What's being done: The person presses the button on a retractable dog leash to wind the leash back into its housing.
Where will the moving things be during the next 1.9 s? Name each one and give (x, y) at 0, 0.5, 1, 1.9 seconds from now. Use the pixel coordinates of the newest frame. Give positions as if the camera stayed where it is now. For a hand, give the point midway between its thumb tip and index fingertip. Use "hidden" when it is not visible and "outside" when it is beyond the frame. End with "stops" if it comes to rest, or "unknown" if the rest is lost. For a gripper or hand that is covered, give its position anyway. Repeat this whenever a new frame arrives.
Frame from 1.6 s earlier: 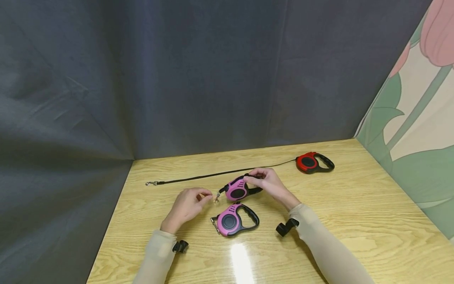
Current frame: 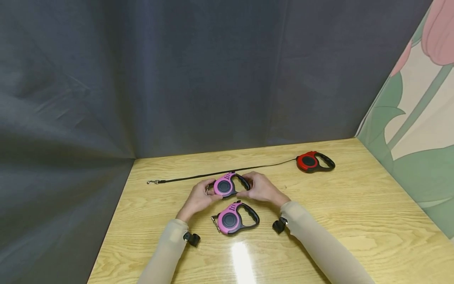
left hand: (224, 188) (224, 189) (202, 178) (171, 181)
right hand: (244, 186) (245, 187) (263, 170) (304, 160)

